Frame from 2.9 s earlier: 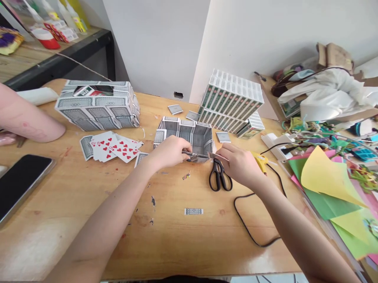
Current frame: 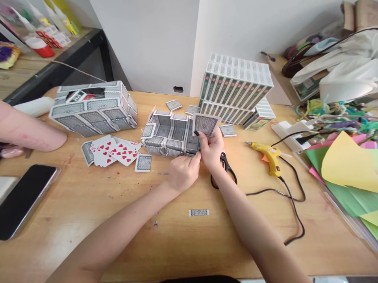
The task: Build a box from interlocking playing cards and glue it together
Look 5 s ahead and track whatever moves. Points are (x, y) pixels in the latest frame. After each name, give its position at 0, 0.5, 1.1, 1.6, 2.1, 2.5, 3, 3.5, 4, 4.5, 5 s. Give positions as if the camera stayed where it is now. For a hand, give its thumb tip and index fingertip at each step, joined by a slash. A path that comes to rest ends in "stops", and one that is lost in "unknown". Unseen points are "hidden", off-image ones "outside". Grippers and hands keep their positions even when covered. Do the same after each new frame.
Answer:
left hand: (197, 160)/(200, 155) (197, 161)/(198, 158) (197, 161)/(195, 156) (198, 159)/(197, 157) (196, 158)/(198, 160) (198, 157)/(198, 158) (195, 156)/(199, 157) (195, 162)/(195, 158) (198, 168)/(202, 166) (196, 162)/(197, 156) (198, 159)/(197, 157)

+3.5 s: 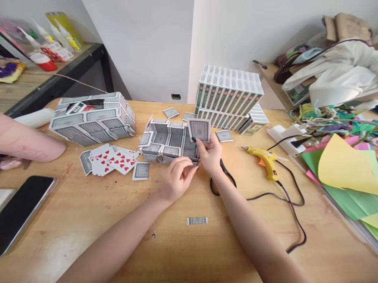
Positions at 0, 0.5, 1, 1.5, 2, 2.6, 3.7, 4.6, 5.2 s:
blue-backed playing card: (200, 131) (199, 131) (199, 131) (198, 132) (198, 133) (205, 127) (199, 146) (193, 153) (193, 154)
left hand: (193, 169)/(192, 165) (195, 175)/(198, 172) (194, 168)/(194, 163) (196, 166)/(194, 164) (192, 168)/(194, 169) (193, 169)/(195, 163) (189, 165)/(176, 156) (192, 165)/(184, 152) (192, 164)/(184, 153)
right hand: (197, 140)/(199, 140) (197, 140)/(201, 141) (197, 140)/(199, 140) (196, 141)/(198, 139) (196, 142)/(198, 140) (208, 134)/(205, 142) (193, 156)/(197, 164) (199, 155)/(199, 159) (199, 156)/(197, 160)

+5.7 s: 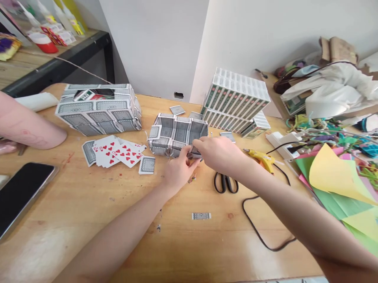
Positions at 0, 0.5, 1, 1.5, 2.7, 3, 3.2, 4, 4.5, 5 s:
blue-backed playing card: (197, 151) (194, 155) (195, 153) (197, 152) (201, 134) (201, 133) (200, 133) (199, 138) stops
left hand: (198, 160)/(190, 151) (193, 162)/(191, 152) (198, 160)/(190, 151) (195, 159)/(190, 152) (194, 157)/(196, 154) (192, 159)/(196, 154) (193, 161)/(195, 150) (195, 168)/(193, 159) (193, 163)/(193, 164) (200, 164)/(195, 166)
right hand: (206, 152)/(200, 154) (201, 164)/(195, 163) (204, 154)/(197, 155) (208, 154)/(204, 155) (204, 135)/(203, 136) (204, 134)/(204, 136) (204, 134)/(204, 136) (202, 139)/(202, 141) stops

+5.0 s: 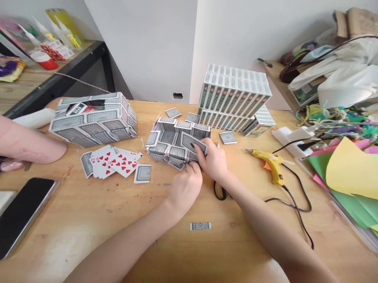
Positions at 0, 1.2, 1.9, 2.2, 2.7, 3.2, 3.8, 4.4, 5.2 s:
blue-backed playing card: (194, 145) (195, 171) (192, 170) (189, 170) (194, 170) (190, 170) (186, 170) (185, 170) (192, 170)
left hand: (197, 170)/(193, 173) (195, 181)/(197, 182) (196, 179)/(195, 182) (195, 179)/(197, 180) (198, 178)/(195, 184) (197, 178)/(196, 183) (195, 178)/(197, 182) (194, 179)/(195, 189) (199, 179)/(200, 182)
right hand: (196, 146)/(198, 148) (204, 171)/(203, 175) (207, 168)/(204, 174) (202, 166)/(199, 173) (209, 164)/(204, 169) (202, 164)/(201, 171) (203, 172)/(198, 172) (201, 173)/(196, 175) (197, 169)/(197, 167)

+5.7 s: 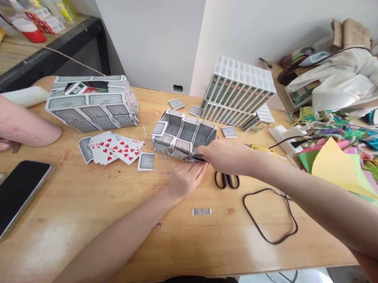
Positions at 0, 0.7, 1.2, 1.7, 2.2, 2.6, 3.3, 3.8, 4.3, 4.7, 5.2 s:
blue-backed playing card: (198, 157) (198, 159) (198, 158) (200, 158) (199, 156) (203, 150) (204, 151) (204, 151) (201, 150) (204, 151) (203, 155)
left hand: (203, 167)/(206, 166) (204, 167)/(205, 168) (204, 168)/(205, 168) (199, 161)/(195, 151) (200, 157)/(193, 157) (195, 150)/(194, 155) (197, 151)/(194, 155) (196, 151)/(195, 154) (199, 158)/(202, 154) (201, 159)/(203, 152) (198, 157)/(200, 156)
right hand: (213, 157)/(210, 160) (213, 161)/(208, 164) (209, 158)/(207, 160) (210, 156)/(208, 162) (212, 156)/(208, 162) (210, 152)/(209, 161) (210, 152)/(204, 154) (210, 152)/(206, 152) (209, 148)/(203, 150) (215, 149)/(211, 142) (211, 159)/(203, 159)

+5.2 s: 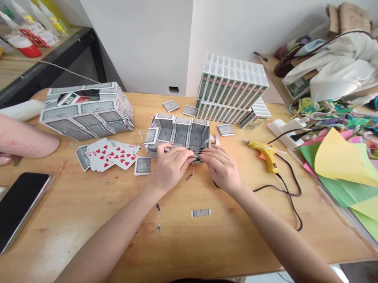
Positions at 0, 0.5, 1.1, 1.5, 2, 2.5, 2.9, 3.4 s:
blue-backed playing card: (198, 156) (199, 151) (199, 155) (199, 154) (200, 148) (199, 151) (199, 150) (198, 154)
left hand: (193, 158)/(195, 157) (193, 158)/(187, 143) (193, 154)/(192, 155) (192, 155)/(191, 156) (195, 161)/(193, 155) (192, 156)/(196, 155) (193, 157)/(196, 156) (192, 156)/(198, 157)
right hand: (207, 160)/(198, 159) (202, 158)/(196, 142) (205, 153)/(206, 157) (205, 152)/(206, 156) (204, 149)/(206, 150) (204, 147)/(201, 147) (207, 159)/(199, 157) (207, 156)/(200, 157)

